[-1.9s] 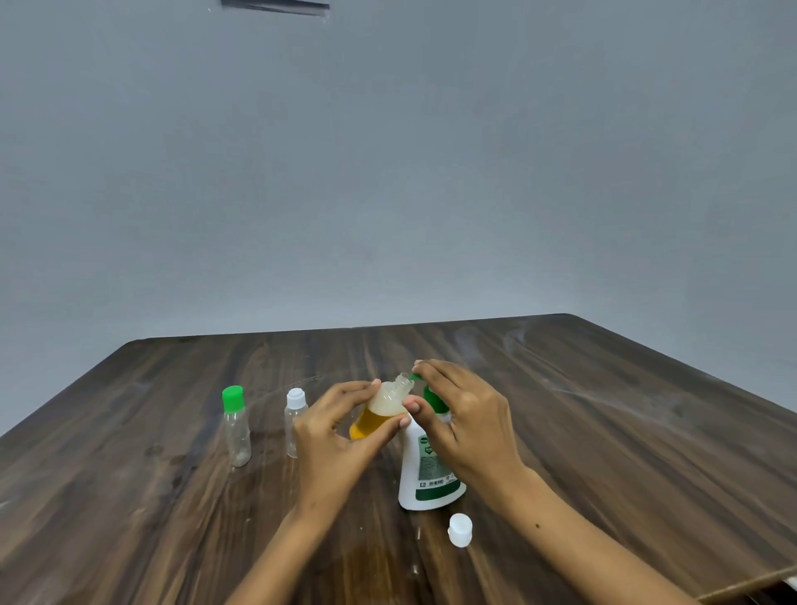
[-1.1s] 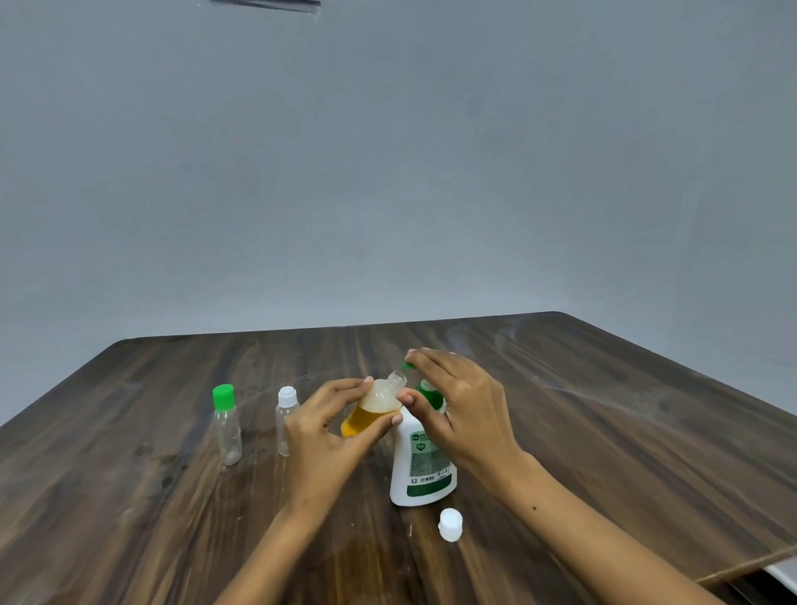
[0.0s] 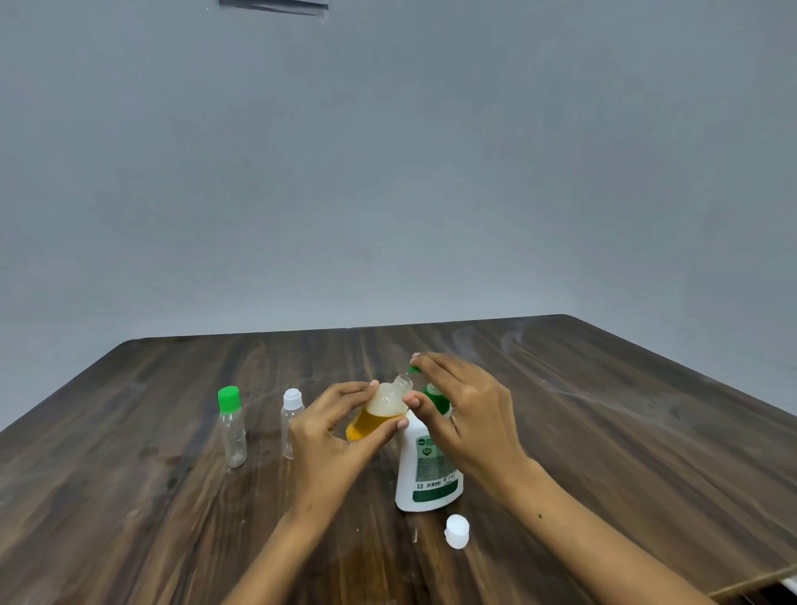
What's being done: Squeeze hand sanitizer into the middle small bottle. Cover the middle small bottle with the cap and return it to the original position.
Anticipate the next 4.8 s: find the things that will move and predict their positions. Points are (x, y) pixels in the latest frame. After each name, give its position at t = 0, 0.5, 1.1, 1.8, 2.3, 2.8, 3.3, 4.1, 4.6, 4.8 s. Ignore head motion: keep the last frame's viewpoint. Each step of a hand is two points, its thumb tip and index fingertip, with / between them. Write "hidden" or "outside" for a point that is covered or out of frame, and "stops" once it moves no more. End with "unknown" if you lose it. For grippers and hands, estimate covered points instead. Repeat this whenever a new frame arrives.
small bottle of amber liquid: (379, 408) (380, 408) (381, 409) (379, 408) (379, 408) (378, 408) (380, 409) (358, 445) (370, 557) (371, 552)
left hand: (405, 424)/(380, 384) (404, 421)/(381, 386) (403, 422)/(382, 383) (402, 423)/(381, 381) (404, 422)/(382, 380) (400, 418)/(381, 385) (402, 421)/(379, 385) (376, 449)/(348, 395) (382, 564)/(360, 517) (382, 564)/(358, 515)
right hand: (408, 380)/(416, 360) (407, 391)/(416, 366) (405, 390)/(415, 368) (405, 387)/(412, 368) (409, 380)/(413, 360) (402, 390)/(412, 370) (406, 383)/(413, 365) (500, 482)/(488, 438) (468, 543)/(459, 505) (457, 545)/(445, 503)

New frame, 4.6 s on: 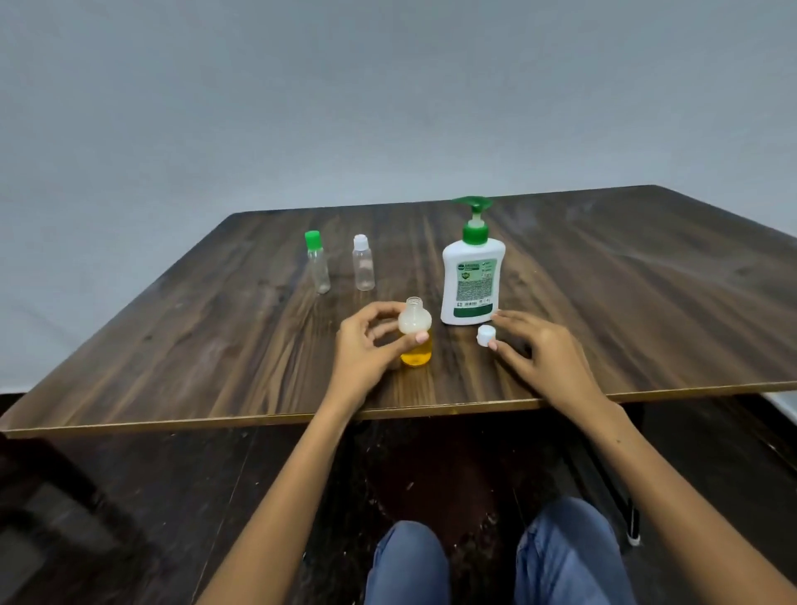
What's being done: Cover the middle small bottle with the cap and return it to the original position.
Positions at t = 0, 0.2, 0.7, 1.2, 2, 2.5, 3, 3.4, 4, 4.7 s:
small bottle of amber liquid: (415, 334) (415, 332) (411, 332) (411, 330) (412, 331) (413, 332) (411, 330) (410, 329) (413, 330) (399, 285)
white bottle cap: (486, 334) (487, 335) (427, 284) (410, 295) (411, 297) (412, 302) (410, 297) (411, 297) (413, 304) (398, 257)
left hand: (423, 339)/(408, 311) (423, 340)/(407, 310) (424, 341)/(406, 313) (423, 340)/(408, 312) (427, 340)/(411, 312) (425, 341)/(410, 312) (425, 338)/(411, 300) (427, 336)/(412, 300) (427, 337)/(410, 307) (409, 294)/(395, 271)
right hand: (492, 342)/(488, 317) (484, 343)/(477, 316) (430, 289)/(429, 270) (407, 305)/(407, 289) (414, 298)/(407, 274) (416, 307)/(402, 289) (411, 302)/(415, 290) (417, 302)/(418, 283) (414, 311)/(401, 293) (455, 293)/(450, 272)

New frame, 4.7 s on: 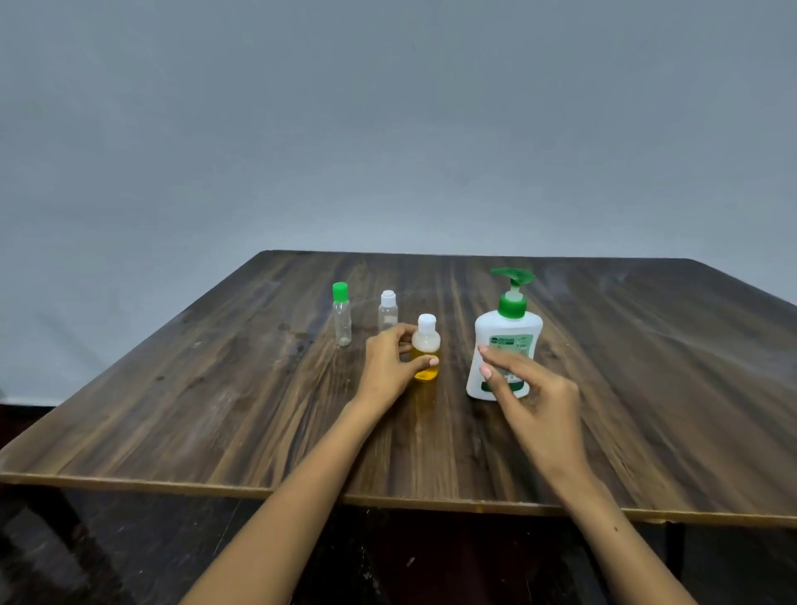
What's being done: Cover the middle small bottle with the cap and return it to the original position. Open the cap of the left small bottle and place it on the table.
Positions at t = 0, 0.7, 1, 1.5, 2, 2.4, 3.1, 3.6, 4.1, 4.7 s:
small bottle of amber liquid: (426, 352) (434, 328) stops
white bottle cap: (427, 322) (429, 303) stops
small clear bottle: (387, 319) (387, 319) (387, 319) (389, 328) (407, 395) (408, 397) (418, 403) stops
white flip-top bottle cap: (387, 298) (387, 298) (387, 298) (389, 302) (407, 361) (406, 362) (416, 367) (418, 365) (422, 366) (557, 411)
left hand: (434, 360)/(421, 334) (401, 336)/(387, 314) (389, 332)/(372, 298) (392, 333)/(381, 319) (408, 401)/(409, 371) (420, 402)/(409, 376) (429, 402)/(426, 375) (427, 404)/(423, 380) (427, 405)/(424, 376) (430, 414)/(429, 391)
right hand: (488, 372)/(484, 349) (458, 377)/(450, 356) (421, 364)/(414, 345) (426, 367)/(418, 347) (411, 369)/(413, 341) (394, 372)/(406, 358) (415, 370)/(412, 360) (407, 375)/(400, 353) (407, 368)/(421, 362) (544, 418)/(571, 420)

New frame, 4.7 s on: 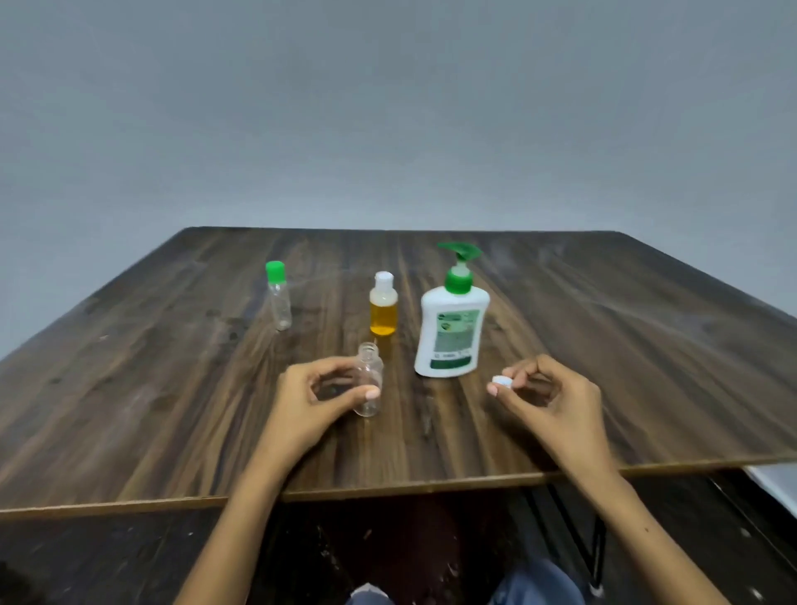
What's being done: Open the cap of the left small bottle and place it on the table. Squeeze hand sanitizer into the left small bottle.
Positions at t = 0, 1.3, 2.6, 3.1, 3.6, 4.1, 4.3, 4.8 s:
small clear bottle: (367, 380) (403, 281) (413, 271) (409, 271) stops
white flip-top bottle cap: (502, 382) (501, 402) stops
left hand: (376, 395)/(373, 371) (420, 289)/(406, 263) (422, 280)/(416, 249) (421, 283)/(408, 250) (418, 289)/(403, 256) (423, 296)/(407, 260) (422, 294)/(404, 255) (419, 288)/(407, 258)
right hand: (489, 389)/(515, 389) (457, 244)/(450, 217) (453, 241)/(436, 234) (454, 238)/(435, 235) (455, 245)/(436, 241) (455, 236)/(432, 236) (453, 245)/(434, 243) (458, 238)/(433, 241)

